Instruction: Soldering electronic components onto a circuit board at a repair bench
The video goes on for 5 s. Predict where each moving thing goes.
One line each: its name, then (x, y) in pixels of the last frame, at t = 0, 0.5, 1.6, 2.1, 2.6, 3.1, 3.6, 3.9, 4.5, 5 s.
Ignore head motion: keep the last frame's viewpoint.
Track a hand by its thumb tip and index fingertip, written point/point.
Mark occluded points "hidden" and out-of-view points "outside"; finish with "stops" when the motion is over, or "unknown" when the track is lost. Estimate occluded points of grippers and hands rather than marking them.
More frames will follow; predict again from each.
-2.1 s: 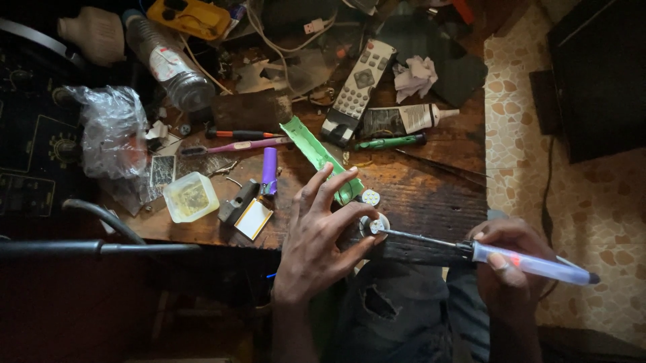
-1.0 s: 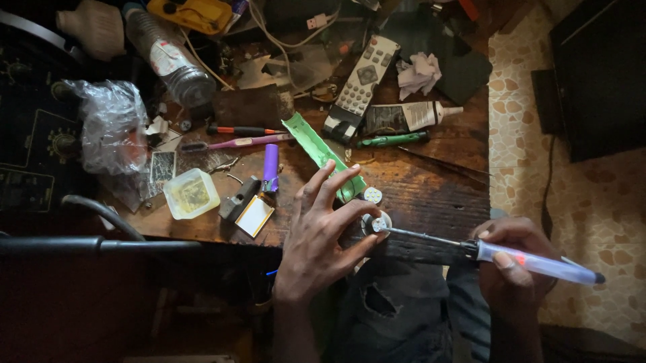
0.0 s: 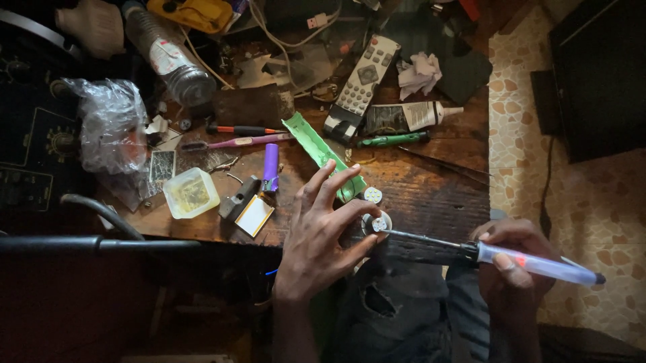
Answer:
soldering iron with pale blue handle: (494, 253) (493, 254) (494, 255) (494, 255) (494, 255) (494, 255) (494, 255) (495, 255) (533, 263) (455, 297)
left hand: (384, 237)/(377, 218) (385, 236)/(376, 216) (384, 236)/(378, 217) (385, 237)/(377, 217) (385, 237)/(376, 217) (386, 240)/(378, 218) (386, 241)/(377, 217) (385, 240)/(377, 219) (385, 242)/(374, 208) outside/(483, 300)
right hand: (499, 258)/(487, 241) (498, 256)/(490, 245) (499, 255)/(488, 248) (500, 253)/(487, 246) (498, 252)/(486, 245) (498, 252)/(485, 245) (499, 251)/(487, 245) (500, 252)/(488, 246) (547, 290)/(546, 264) (427, 300)/(493, 288)

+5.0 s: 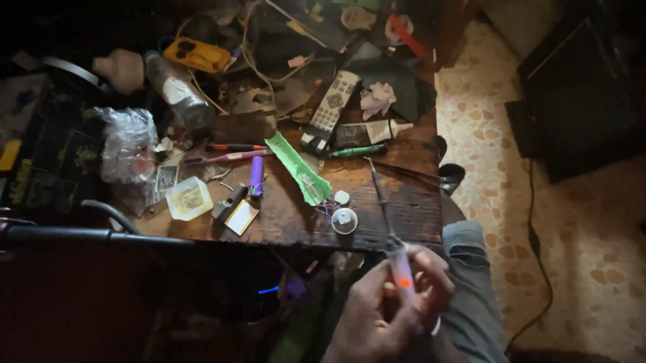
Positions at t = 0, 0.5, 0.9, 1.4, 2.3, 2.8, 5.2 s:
soldering iron with pale blue handle: (399, 260) (359, 251) (361, 274) (363, 286) (366, 292) (361, 284) (466, 263)
thin dark metal blade: (409, 173) (409, 173) (397, 172) (406, 176) (421, 210) (417, 201) (413, 189)
left hand: (411, 298)/(417, 258) (366, 273)/(374, 279) (359, 289)/(366, 307) (361, 296)/(375, 308) (360, 290)/(372, 306) (350, 296)/(362, 319) (495, 292)/(489, 271)
right hand: (385, 274)/(432, 257) (431, 253)/(418, 240) (395, 187)/(400, 175) (402, 187)/(399, 180) (425, 208)/(420, 200) (414, 228)/(406, 219) (494, 353)/(473, 326)

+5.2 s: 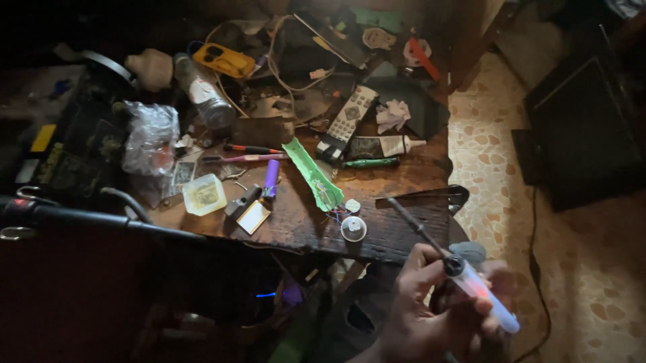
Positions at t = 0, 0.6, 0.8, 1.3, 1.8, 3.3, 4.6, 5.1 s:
soldering iron with pale blue handle: (462, 272) (454, 242) (445, 244) (433, 239) (427, 205) stops
left hand: (491, 299)/(485, 280) (346, 244)/(333, 214) (343, 238)/(337, 211) (343, 228)/(338, 214) stops
right hand: (487, 362)/(467, 335) (474, 256)/(467, 242) (454, 244)/(452, 235) (442, 233)/(440, 235) (436, 193)/(428, 198) stops

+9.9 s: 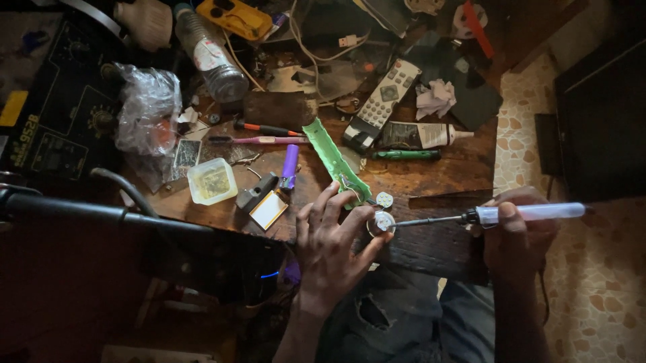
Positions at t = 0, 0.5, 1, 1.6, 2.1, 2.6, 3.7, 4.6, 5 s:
soldering iron with pale blue handle: (489, 215) (488, 213) (488, 212) (488, 211) (486, 212) (487, 212) (486, 214) (490, 204) (502, 204)
left hand: (386, 234)/(373, 217) (387, 234)/(373, 217) (388, 234)/(373, 213) (386, 234)/(374, 212) (386, 234)/(373, 213) (387, 233)/(374, 212) (389, 232)/(374, 213) (349, 230)/(347, 208) (368, 227)/(359, 199)
right hand: (503, 205)/(490, 209) (502, 202)/(488, 210) (504, 202)/(488, 209) (501, 202)/(492, 204) (501, 203)/(490, 205) (501, 204)/(490, 207) (500, 205)/(489, 209) (515, 200)/(499, 200) (521, 199)/(503, 198)

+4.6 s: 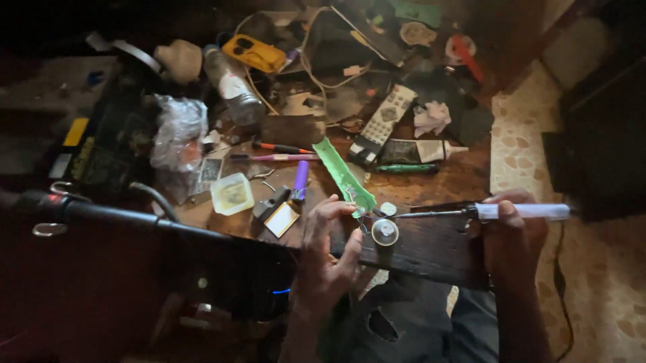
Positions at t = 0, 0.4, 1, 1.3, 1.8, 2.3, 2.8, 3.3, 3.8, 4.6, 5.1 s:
soldering iron with pale blue handle: (483, 211) (493, 210) (492, 209) (491, 209) (491, 209) (491, 207) (493, 208) stops
left hand: (353, 232)/(351, 212) (370, 230)/(362, 205) (353, 225)/(363, 202) (357, 223)/(359, 218) (353, 226)/(351, 193) (353, 225)/(359, 198) (357, 224)/(359, 207) (398, 243)/(397, 217) (380, 235)/(377, 238) (402, 250)/(383, 238) (400, 246)/(389, 214)

